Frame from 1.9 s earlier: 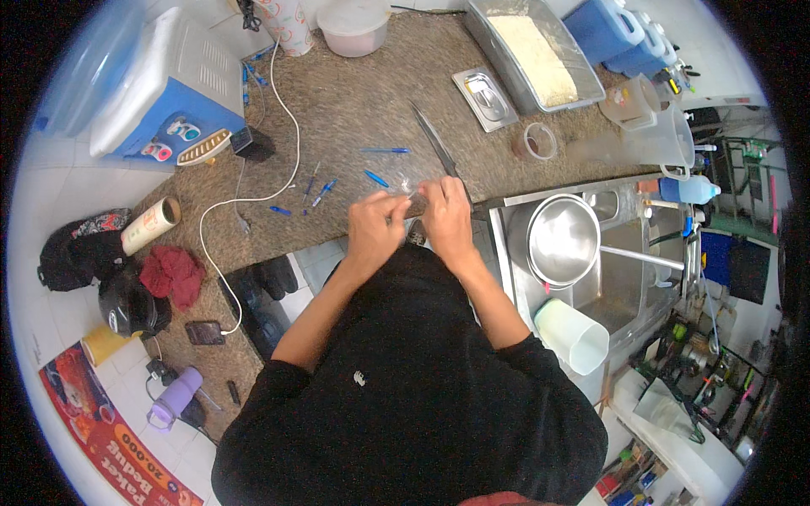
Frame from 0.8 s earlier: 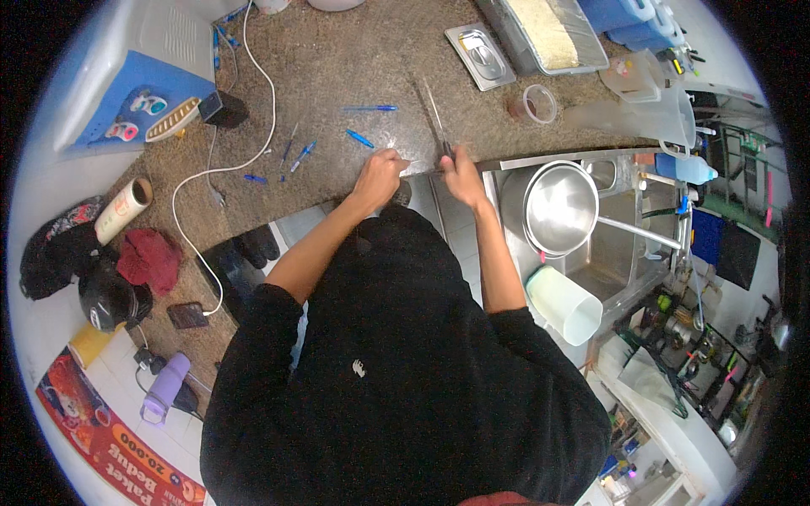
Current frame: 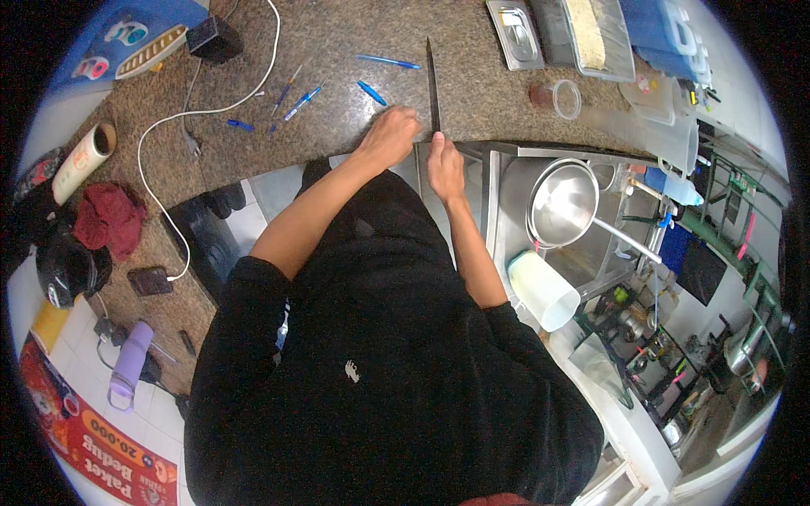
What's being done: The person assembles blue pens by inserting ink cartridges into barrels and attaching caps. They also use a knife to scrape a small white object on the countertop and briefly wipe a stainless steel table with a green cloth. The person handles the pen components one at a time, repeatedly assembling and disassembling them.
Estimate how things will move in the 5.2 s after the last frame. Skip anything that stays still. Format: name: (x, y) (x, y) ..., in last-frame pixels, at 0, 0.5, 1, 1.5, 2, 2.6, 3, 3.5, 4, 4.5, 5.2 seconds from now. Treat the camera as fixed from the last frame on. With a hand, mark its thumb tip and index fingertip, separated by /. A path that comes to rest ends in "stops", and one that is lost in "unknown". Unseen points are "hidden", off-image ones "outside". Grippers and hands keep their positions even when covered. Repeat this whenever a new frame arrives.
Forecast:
left hand: (405, 134)/(415, 132) (406, 135)/(417, 131) (412, 148)/(417, 138) (411, 145)/(417, 135) (414, 145)/(422, 133) stops
right hand: (438, 134)/(436, 146) (434, 136)/(438, 145) (445, 148)/(442, 164) stops

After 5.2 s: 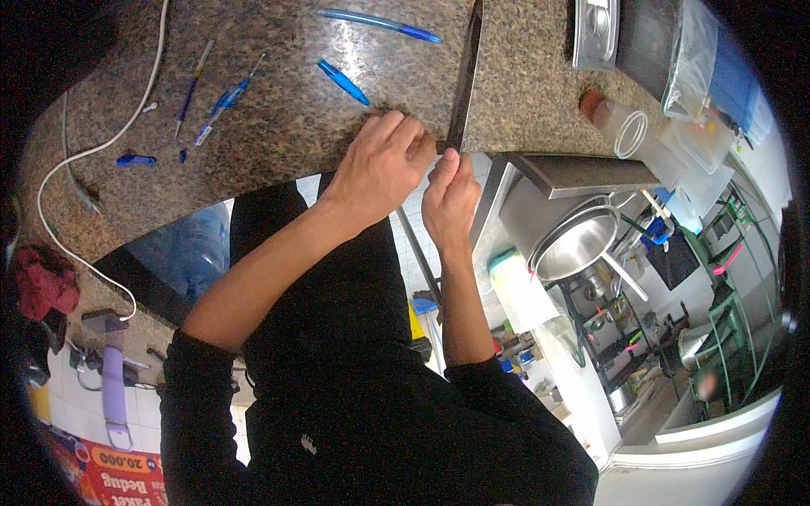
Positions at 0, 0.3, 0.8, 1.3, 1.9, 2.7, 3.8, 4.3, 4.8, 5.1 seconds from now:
large kitchen knife with a black handle: (459, 110) (459, 111) (458, 112) (457, 111) (457, 114) (456, 119) (457, 118) (457, 116) (496, 124) (492, 140)
thin clear pen ink cartridge: (439, 143) hidden hidden hidden hidden hidden hidden hidden (451, 152) (456, 172)
left hand: (415, 158)/(428, 141) (416, 160)/(425, 143) (416, 161)/(426, 143) (414, 159)/(424, 145) (414, 155)/(423, 148) (416, 158)/(423, 151) (419, 159)/(424, 153) (423, 162)/(427, 153) (412, 154)/(424, 135) (412, 136)/(423, 122)
right hand: (448, 150)/(443, 164) (447, 152)/(442, 165) (445, 153)/(442, 163) (445, 151)/(443, 161) (444, 153)/(443, 166) (442, 159)/(442, 173) (440, 159)/(442, 172) (437, 155)/(441, 165) (482, 160)/(473, 172) (484, 182)/(475, 190)

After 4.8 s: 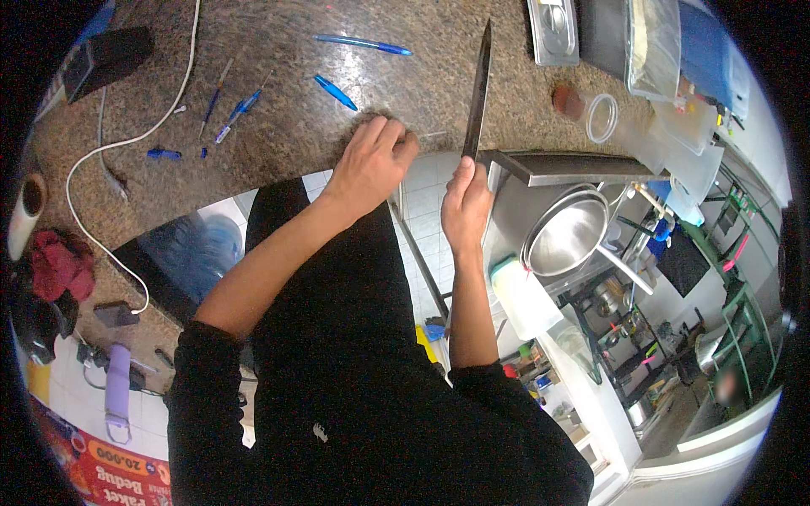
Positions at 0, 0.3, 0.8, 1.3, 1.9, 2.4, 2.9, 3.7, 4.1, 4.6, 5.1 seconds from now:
large kitchen knife with a black handle: (475, 126) (472, 140) (451, 171) (430, 133) (437, 134) (430, 136) (427, 152) (426, 151) (424, 150) (420, 149) (415, 142)
left hand: (400, 157)/(410, 140) (399, 142)/(409, 129) (468, 87)/(467, 70) (509, 94)/(513, 71) (503, 191)/(514, 156) (506, 167)/(511, 134) (509, 90)/(513, 63) (515, 92)/(514, 66) (510, 92)/(505, 66) (499, 86)/(498, 60) (493, 91)/(493, 65)
right hand: (464, 159)/(459, 174) (467, 178)/(462, 190) (442, 206)/(448, 213) (423, 166)/(429, 178) (429, 200)/(433, 205) (425, 206)/(429, 212) (422, 188)/(427, 201) (420, 186)/(426, 197) (419, 185)/(425, 196) (412, 185)/(416, 194) (413, 176)/(416, 192)

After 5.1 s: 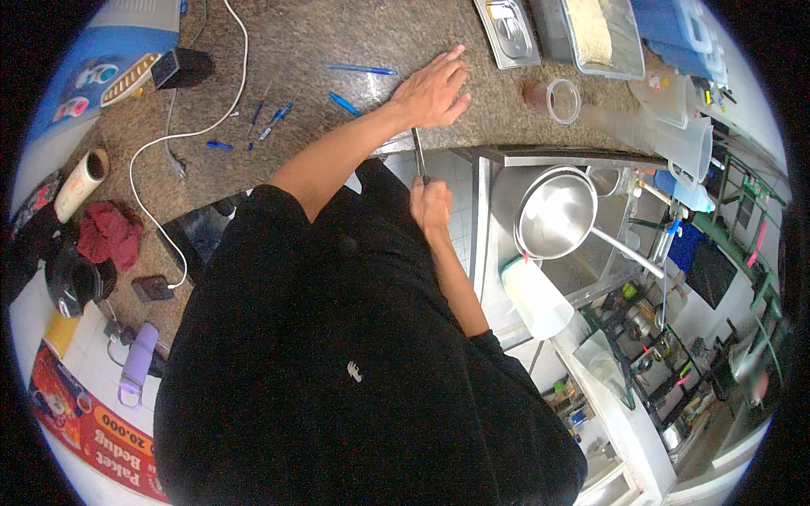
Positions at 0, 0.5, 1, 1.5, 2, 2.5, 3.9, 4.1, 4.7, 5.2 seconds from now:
large kitchen knife with a black handle: (418, 149) (419, 148) (410, 122) (420, 153) (409, 119) (418, 138) (445, 123) (443, 89) (442, 44) (495, 93)
thin clear pen ink cartridge: (401, 138) hidden hidden hidden hidden hidden (354, 88) (350, 96) (262, 338) (265, 280)
left hand: (468, 95)/(465, 74) (475, 112)/(476, 75) (498, 153)/(515, 98) (494, 137)/(506, 81) (488, 142)/(498, 94) (403, 121)/(392, 101) (350, 80)/(354, 89) (309, 68)/(321, 77) (161, 199)/(210, 183) (211, 144)/(243, 137)
right hand: (418, 177)/(423, 193) (418, 174)/(426, 189) (416, 173)/(423, 188) (417, 172)/(424, 182) (417, 175)/(425, 184) (421, 169)/(428, 177) (445, 142)/(438, 167) (449, 109)/(448, 125) (440, 71)/(465, 71) (450, 180)/(485, 102)

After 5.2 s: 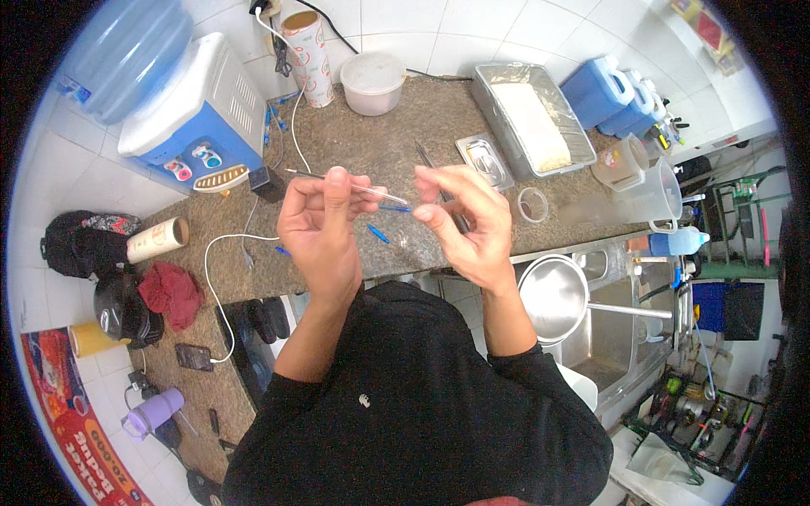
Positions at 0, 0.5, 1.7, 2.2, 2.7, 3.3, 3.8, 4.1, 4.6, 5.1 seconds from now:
thin clear pen ink cartridge: (353, 187) (392, 201) (435, 228) (438, 236) (431, 233) (430, 238) (417, 236) (416, 236) (412, 236) hidden
left hand: (333, 175)/(341, 182) (384, 158)/(386, 160) (417, 241)/(435, 205) (418, 251)/(439, 214) (419, 249)/(441, 219) (428, 250)/(438, 242) (417, 227)/(423, 246) (417, 235)/(421, 249) (410, 246)/(413, 239) (394, 262)/(401, 262)
right hand: (421, 211)/(424, 171) (432, 222)/(412, 213) (439, 221)/(437, 223) (449, 246)/(446, 229) (434, 250)/(433, 226) (438, 238)/(429, 228) (427, 240)/(418, 227) (427, 241)/(419, 228) (425, 247)/(416, 231) (407, 262)/(407, 259)

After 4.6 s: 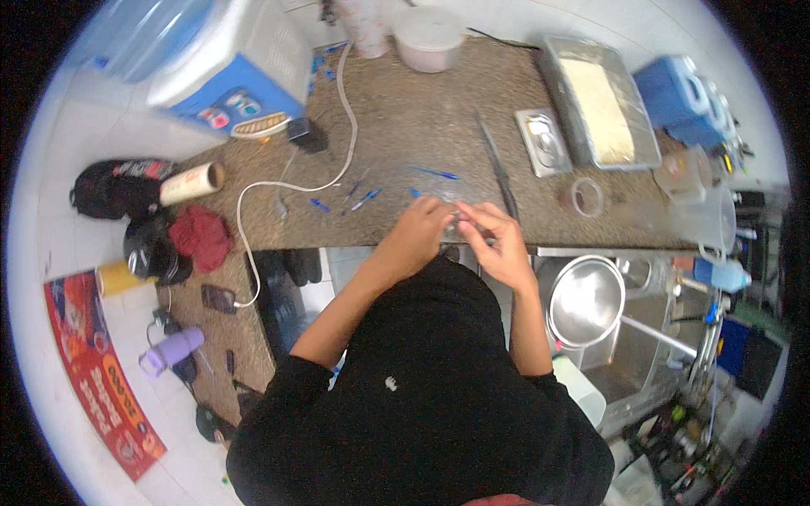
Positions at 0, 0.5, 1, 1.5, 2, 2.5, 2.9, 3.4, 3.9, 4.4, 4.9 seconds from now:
thin clear pen ink cartridge: (453, 210) hidden hidden hidden outside outside outside hidden hidden hidden hidden
left hand: (449, 220)/(454, 212) (429, 235)/(438, 235) (454, 339)/(439, 336) (443, 498)/(441, 487) outside outside outside outside outside outside outside
right hand: (465, 224)/(459, 205) (443, 238)/(444, 233) (446, 376)/(449, 372) (441, 500)/(443, 497) outside outside outside outside outside outside outside

